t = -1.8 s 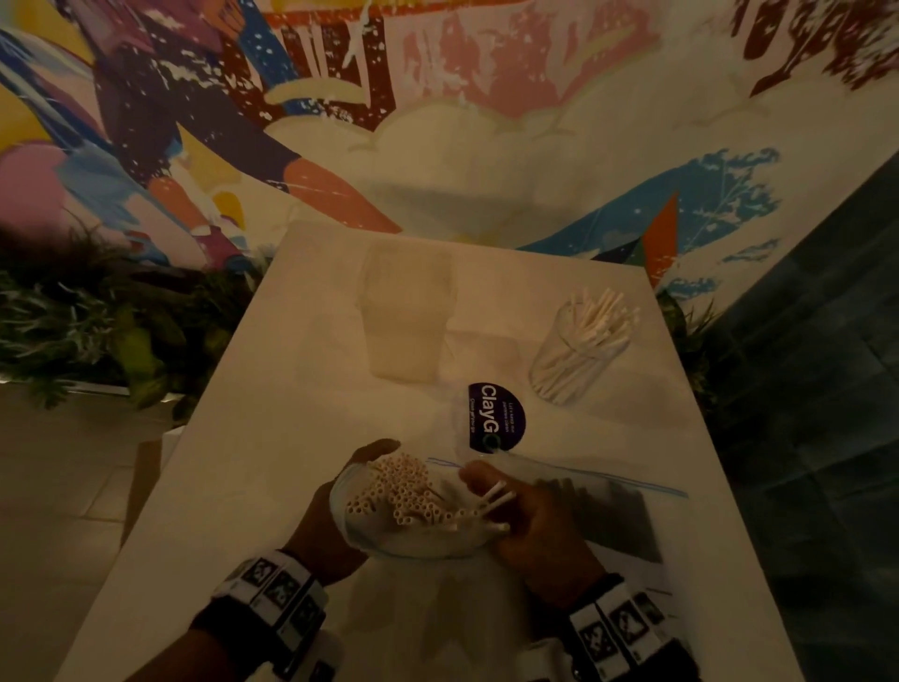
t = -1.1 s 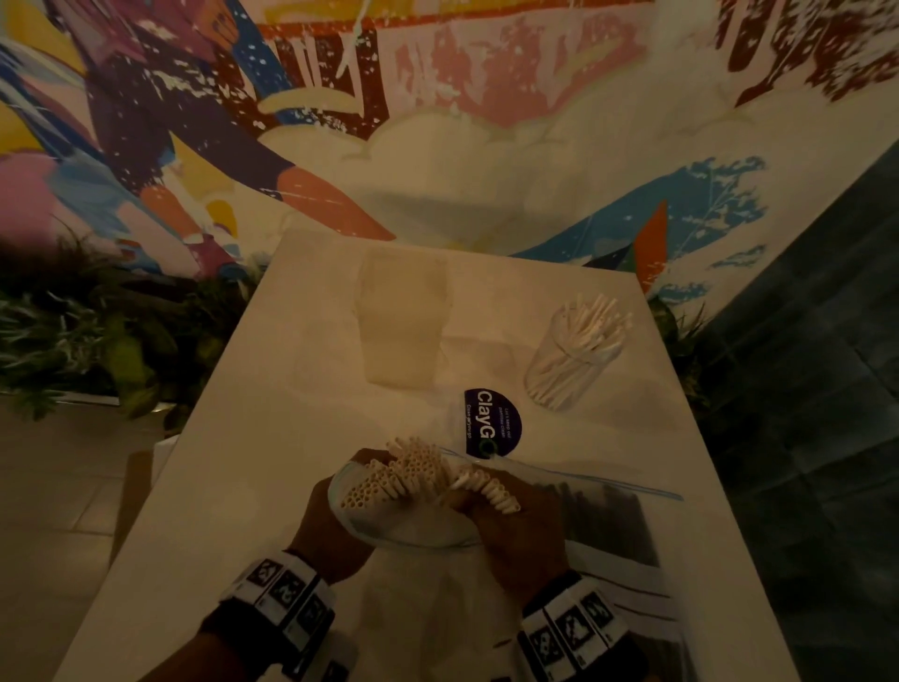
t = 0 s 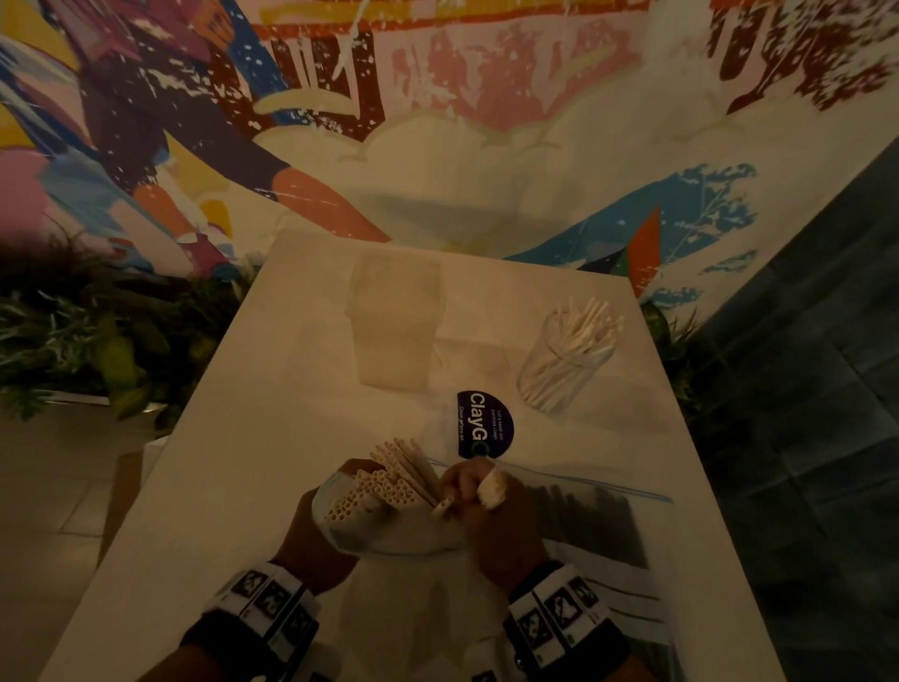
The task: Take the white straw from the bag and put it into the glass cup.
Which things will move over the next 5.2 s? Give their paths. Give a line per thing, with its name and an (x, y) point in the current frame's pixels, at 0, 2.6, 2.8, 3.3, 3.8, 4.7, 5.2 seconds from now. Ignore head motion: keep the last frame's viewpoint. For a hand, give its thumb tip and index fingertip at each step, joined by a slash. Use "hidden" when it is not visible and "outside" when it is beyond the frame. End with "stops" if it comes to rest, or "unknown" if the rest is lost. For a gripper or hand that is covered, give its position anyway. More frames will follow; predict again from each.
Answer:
clear zip bag of white straws: (385, 512) (392, 513) (397, 512) (400, 501) (392, 489) (391, 496) (392, 485)
bunch of white straws: hidden hidden hidden hidden hidden (448, 478) (481, 461)
left hand: (387, 530)/(393, 486) (380, 535)/(376, 482) (384, 510)/(391, 489) (419, 568)/(390, 418) (409, 486)/(407, 461) (396, 470)/(387, 465) (399, 479)/(407, 459)
right hand: (451, 493)/(464, 502) (556, 381)/(559, 332) (476, 536)/(484, 433) (433, 511)/(430, 436) (439, 466)/(431, 447) (421, 477)/(423, 457) (455, 457)/(460, 457)

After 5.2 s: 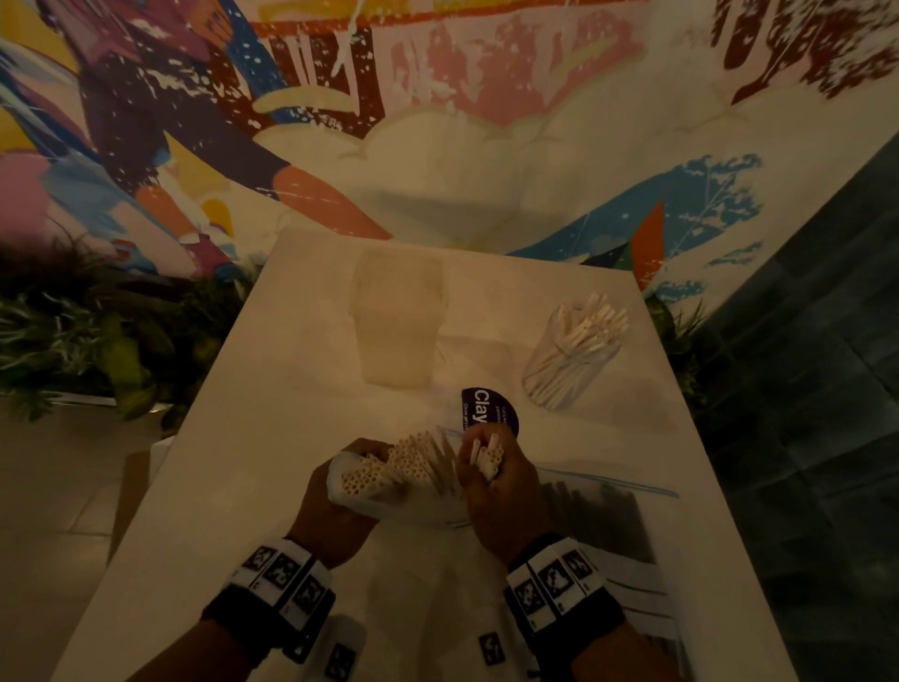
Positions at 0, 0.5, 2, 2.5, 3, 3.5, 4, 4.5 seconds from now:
clear zip bag of white straws: (396, 484) (399, 491) (415, 491) stops
bunch of white straws: (486, 458) (488, 479) (694, 252) (665, 265) (672, 273) (671, 278) (659, 289) hidden
left hand: (404, 477)/(411, 458) (398, 510)/(391, 464) (393, 489)/(401, 470) (401, 489)/(399, 468) (393, 483)/(395, 474) (396, 484)/(396, 474) (401, 491)/(398, 465) (392, 486)/(397, 469)
right hand: (459, 455)/(465, 455) (459, 481)/(463, 492) (651, 241)/(687, 235) (632, 257)/(662, 253) (652, 261)/(663, 254) (640, 261)/(673, 260) (638, 254)/(651, 250) (623, 254)/(686, 224)

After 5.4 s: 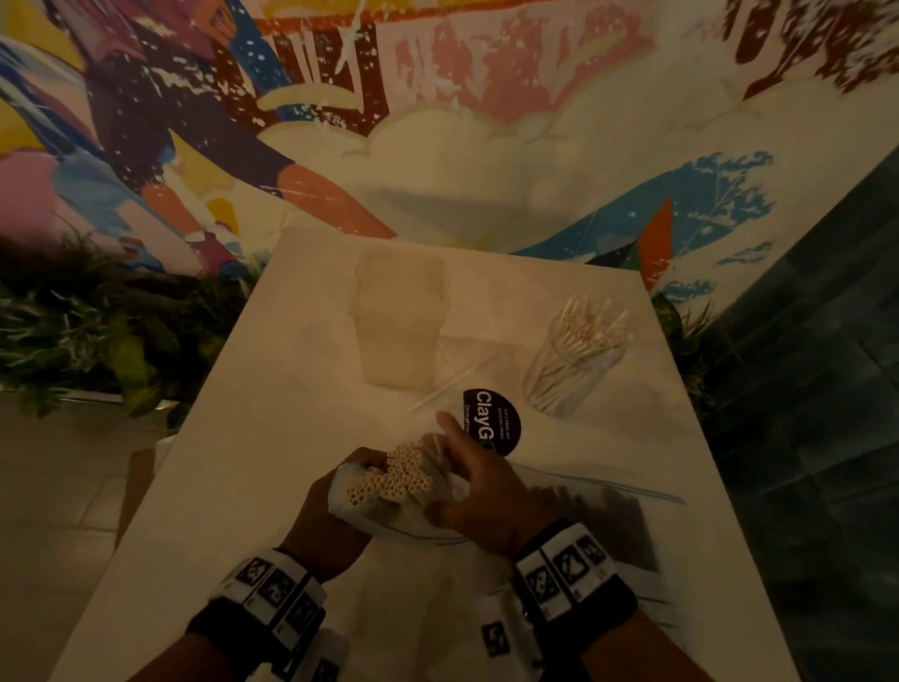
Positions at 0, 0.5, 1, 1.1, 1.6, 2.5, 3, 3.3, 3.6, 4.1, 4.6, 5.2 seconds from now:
clear zip bag of white straws: (393, 498) (391, 497) (398, 493) (398, 494) (400, 500) (412, 503) stops
bunch of white straws: hidden (428, 475) (478, 469) (488, 471) (503, 482) (658, 354) (677, 275) (672, 276) (664, 286) (643, 291) (643, 298) hidden
left hand: (399, 495)/(402, 462) (409, 520)/(409, 466) (407, 502)/(402, 471) (406, 505)/(405, 470) (407, 527)/(405, 480) (413, 526)/(403, 481) (404, 516)/(402, 480) stops
right hand: (418, 507)/(439, 410) (416, 484)/(405, 465) (453, 479)/(455, 478) (467, 483)/(467, 484) (473, 490)/(476, 497) (590, 366)/(640, 351) (646, 260)/(670, 258) (636, 266)/(664, 262) (624, 276)/(658, 268) (609, 289)/(641, 283) (610, 289)/(612, 289) (595, 269)/(650, 240)

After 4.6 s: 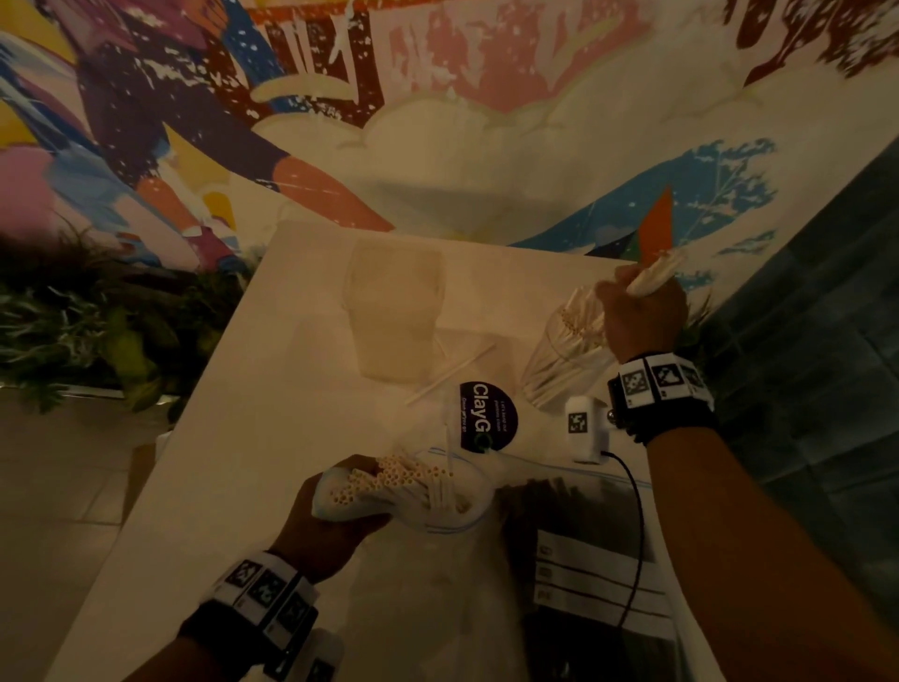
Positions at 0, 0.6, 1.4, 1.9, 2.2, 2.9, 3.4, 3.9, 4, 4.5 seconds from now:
clear zip bag of white straws: (403, 491) (404, 489) (405, 489) (391, 494) (383, 483) (389, 485) (405, 487) stops
bunch of white straws: hidden hidden hidden (429, 474) (443, 459) (482, 469) (544, 438) (731, 256) (707, 254) (654, 277)
left hand: (395, 506)/(394, 476) (395, 506)/(392, 471) (400, 502)/(394, 466) (413, 531)/(398, 431) (405, 510)/(403, 456) (402, 505)/(399, 473) (405, 506)/(397, 470) (404, 509)/(397, 473) (403, 507)/(397, 473) (400, 501)/(396, 472)
right hand: (606, 279)/(608, 280) (590, 260)/(647, 229) (475, 431)/(458, 382) (416, 490)/(412, 456) (425, 462)/(422, 450) (457, 477)/(455, 486) (501, 442)/(515, 446) (680, 238)/(700, 243) (668, 234)/(674, 227) (612, 261)/(616, 255)

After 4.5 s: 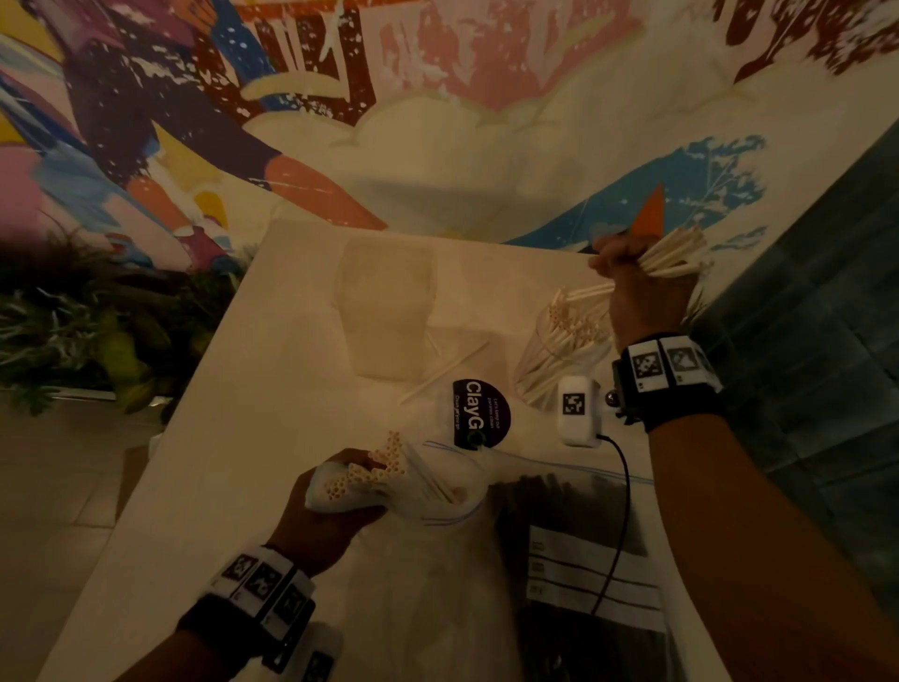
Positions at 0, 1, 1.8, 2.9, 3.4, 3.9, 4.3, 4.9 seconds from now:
bunch of white straws: hidden hidden hidden (458, 448) (494, 444) (495, 445) (515, 425) (673, 271)
right hand: (601, 257)/(604, 251) (609, 243)/(675, 217) (512, 330)/(524, 286) (433, 450)/(437, 449) (466, 455)/(473, 455) (459, 461)/(458, 461) (482, 423)/(506, 424) (633, 235)/(671, 237)

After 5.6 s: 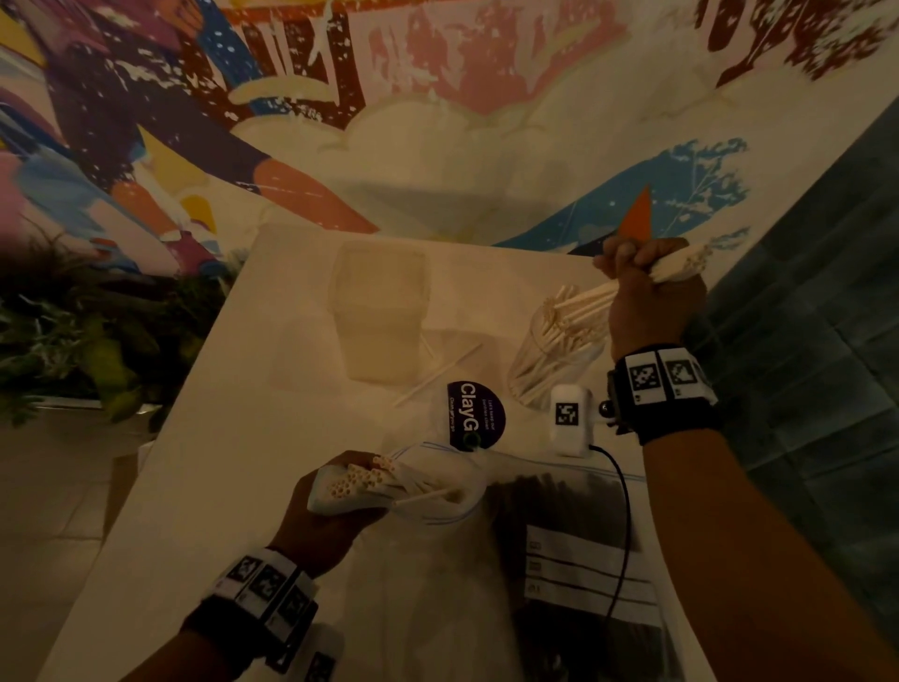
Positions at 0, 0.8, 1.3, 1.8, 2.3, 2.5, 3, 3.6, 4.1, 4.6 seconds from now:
clear zip bag of white straws: (398, 485) (396, 482) (396, 484) (394, 486) (364, 493) (370, 494) (379, 494) (393, 488) (386, 496) (403, 491)
bunch of white straws: hidden hidden hidden hidden hidden hidden (422, 481) (493, 428) (473, 457) (518, 424)
left hand: (396, 502)/(391, 476) (394, 503)/(387, 471) (390, 502)/(388, 473) (391, 499)/(387, 471) (391, 504)/(386, 475) (400, 510)/(387, 467) (411, 514)/(406, 481) (384, 534)/(401, 463) (414, 511)/(406, 470) (409, 534)/(402, 480)
right hand: (611, 251)/(637, 256) (593, 259)/(637, 253) (536, 292)/(569, 266) (530, 306)/(559, 275) (390, 500)/(379, 446) (397, 492)/(388, 460) (404, 483)/(398, 464) (473, 442)/(472, 437) (456, 467)/(448, 477) (490, 432)/(509, 415)

